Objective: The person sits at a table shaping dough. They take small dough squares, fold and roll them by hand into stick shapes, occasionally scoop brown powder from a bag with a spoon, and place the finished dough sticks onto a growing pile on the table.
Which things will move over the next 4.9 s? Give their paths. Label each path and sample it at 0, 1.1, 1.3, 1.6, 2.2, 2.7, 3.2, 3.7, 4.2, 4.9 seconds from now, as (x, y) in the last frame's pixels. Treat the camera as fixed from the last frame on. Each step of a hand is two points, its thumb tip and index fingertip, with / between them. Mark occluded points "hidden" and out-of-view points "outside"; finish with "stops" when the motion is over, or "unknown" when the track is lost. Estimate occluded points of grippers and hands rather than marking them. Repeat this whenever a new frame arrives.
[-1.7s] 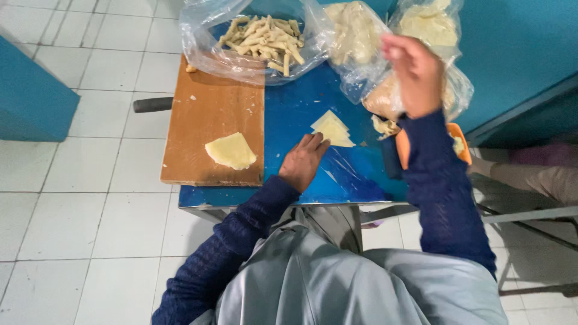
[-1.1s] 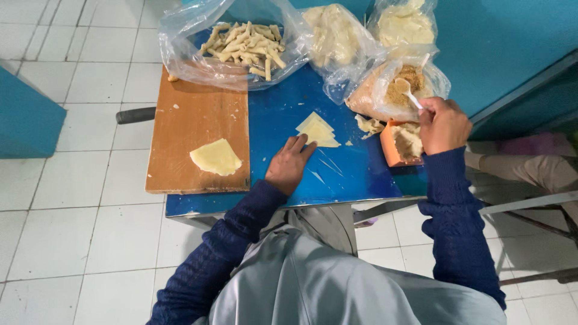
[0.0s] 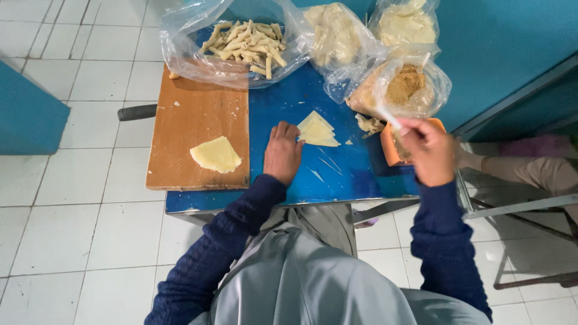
white plastic spoon: (387, 116) (334, 140) (371, 118) (417, 99) (409, 99) stops
thin dough wrapper: (319, 133) (319, 133) (319, 133) (323, 133) (324, 134) (320, 134) (320, 133) (319, 133) (317, 134) (313, 121)
left hand: (301, 143)/(298, 134) (300, 134)/(301, 128) (302, 133)/(303, 127) (312, 137)/(308, 126) (318, 138)/(314, 127) (319, 150)/(317, 136) (319, 129)/(319, 128) (319, 134)/(315, 131) (312, 129)/(315, 128) (311, 133)/(303, 118)
right hand: (403, 132)/(400, 124) (360, 148)/(355, 143) (402, 141)/(399, 133) (424, 111)/(423, 96) (341, 139)/(342, 137) (325, 144)/(323, 139) (322, 133)/(324, 130) (319, 134)/(319, 131) (318, 132)/(319, 128) (321, 118)/(310, 100)

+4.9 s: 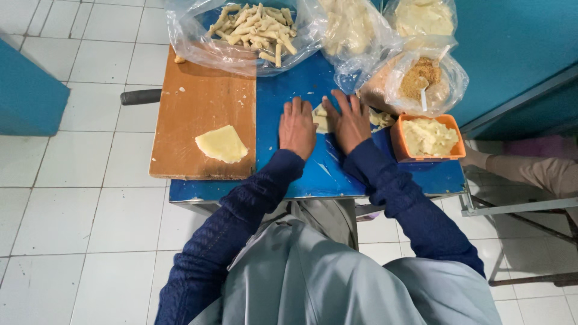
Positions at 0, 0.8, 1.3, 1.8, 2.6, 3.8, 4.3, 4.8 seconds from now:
white plastic spoon: (423, 93) (423, 93) (421, 94) (429, 91) (419, 103) (340, 161) (430, 105) (419, 87)
thin dough wrapper: (322, 125) (330, 119) (332, 155) (318, 155) stops
left hand: (317, 124)/(310, 109) (324, 104)/(320, 100) (323, 146)/(318, 142) (305, 159)/(300, 143) (299, 160)/(301, 143) (307, 164)/(308, 143) (306, 167)/(311, 147) (306, 166)/(310, 148)
right hand: (328, 110)/(318, 91) (319, 5)/outside (435, 103)/(435, 97) (446, 113)/(443, 107) (442, 129)/(440, 120) (364, 170)/(358, 162) (451, 132)/(449, 123) (340, 167)/(344, 160)

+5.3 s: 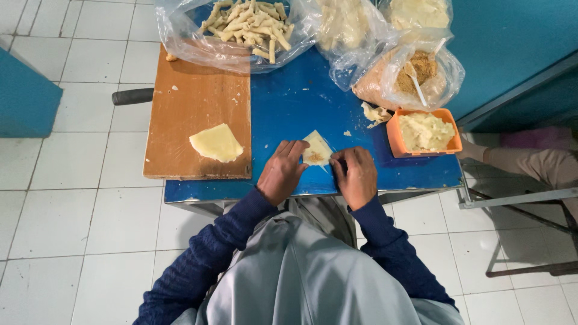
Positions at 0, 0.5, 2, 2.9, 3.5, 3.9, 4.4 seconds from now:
thin dough wrapper: (316, 152) (314, 154) (314, 151) (311, 140) (307, 90) hidden hidden
thin dough wrapper: hidden hidden hidden (312, 150) (317, 146) (319, 147) (323, 155)
left hand: (305, 167)/(306, 147) (307, 169)/(308, 148) (308, 150)/(308, 149) (307, 154)/(306, 134) (307, 152)/(306, 142) (307, 140)/(304, 140) (313, 147)/(308, 144)
right hand: (333, 160)/(338, 159) (329, 159)/(327, 149) (315, 156)/(319, 150) (322, 144)/(316, 126) (308, 92)/(306, 60) (414, 59)/(409, 46) (420, 97)/(424, 92)

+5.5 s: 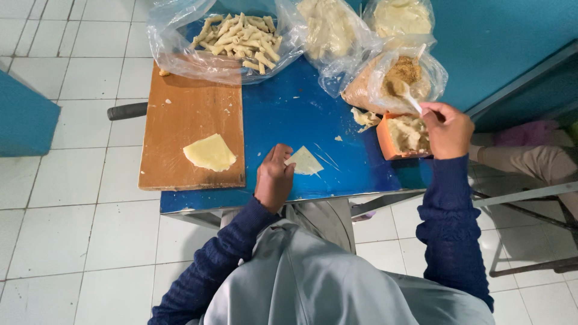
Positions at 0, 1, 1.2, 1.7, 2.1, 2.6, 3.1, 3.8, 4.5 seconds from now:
white plastic spoon: (408, 96) (322, 161) (322, 162) (318, 165) (416, 91) (404, 85) stops
left hand: (290, 164)/(289, 151) (289, 165)/(288, 152) (290, 165)/(289, 152) (296, 163)/(293, 151) (299, 173)/(298, 156) (299, 180)/(299, 158) (300, 180)/(299, 160) (300, 181)/(299, 161) (303, 178)/(301, 164)
right hand: (426, 110)/(424, 104) (346, 167)/(339, 162) (347, 168)/(340, 162) (353, 175)/(342, 167) (437, 111)/(432, 104) (326, 171)/(328, 163) (324, 169)/(329, 166) (323, 164)/(325, 161) (316, 162)/(318, 160)

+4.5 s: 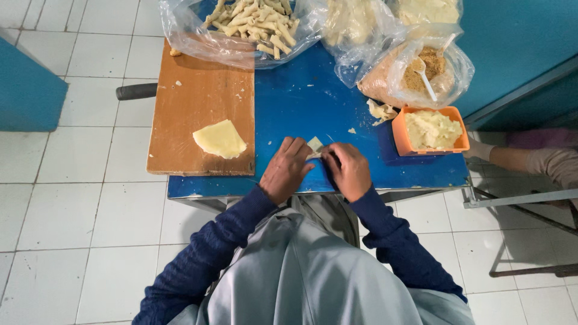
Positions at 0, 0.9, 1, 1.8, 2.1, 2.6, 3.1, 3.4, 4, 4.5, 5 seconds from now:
thin dough wrapper: (315, 149) (314, 148) (314, 148) (316, 144) (312, 137) (313, 130) hidden hidden hidden hidden hidden
stack of dough wrappers: (219, 139) (219, 139) (219, 139) (219, 139) (219, 139) (224, 139) (238, 134) (293, 130) (306, 135) (303, 143) (301, 140)
thin dough wrapper: hidden hidden hidden hidden hidden hidden hidden hidden hidden (317, 139) (320, 107)
left hand: (311, 169)/(310, 155) (313, 148)/(310, 148) (311, 153)/(308, 148) (308, 144)/(309, 142) (261, 135)/(258, 125) (217, 138)/(204, 126) (234, 130)/(226, 127) (289, 128)/(292, 129) (310, 141)/(301, 131) (306, 140)/(302, 136) (298, 139)/(296, 134)
right hand: (325, 154)/(327, 151) (317, 156)/(320, 149) (316, 153)/(320, 149) (329, 158)/(319, 142) (327, 151)/(316, 131) (320, 138)/(311, 120) (284, 72)/(274, 56) (296, 143)/(298, 128) (315, 141)/(315, 140) (327, 132)/(324, 133) (325, 115)/(318, 108)

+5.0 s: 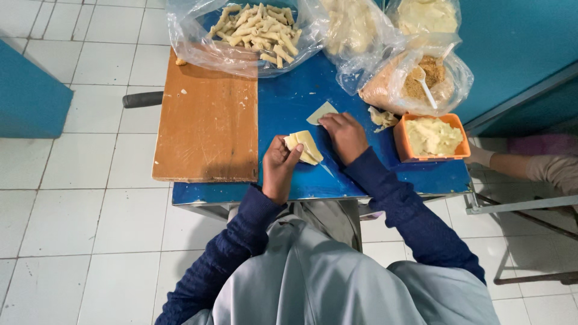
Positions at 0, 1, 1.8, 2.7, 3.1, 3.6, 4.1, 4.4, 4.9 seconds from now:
thin dough wrapper: hidden (342, 114) (329, 118) (330, 121) hidden hidden hidden hidden hidden
thin dough wrapper: hidden hidden hidden (346, 105) (327, 118) (330, 121) (330, 121) (330, 121) hidden
thin dough wrapper: hidden hidden hidden hidden hidden hidden hidden (330, 144) (329, 123)
left hand: (301, 146)/(298, 140) (295, 143)/(294, 141) (294, 146)/(297, 136) (297, 145)/(297, 142) (293, 144)/(293, 142) (288, 140)/(294, 139) (310, 157)/(303, 149) (302, 148)/(299, 146) (293, 145)/(294, 143)
right hand: (327, 121)/(320, 115) (355, 101)/(356, 99) (331, 133)/(327, 125) (347, 106)/(345, 104) (329, 133)/(329, 129) (301, 156)/(305, 141) (314, 158)/(314, 157) (342, 138)/(342, 135) (336, 140)/(333, 135)

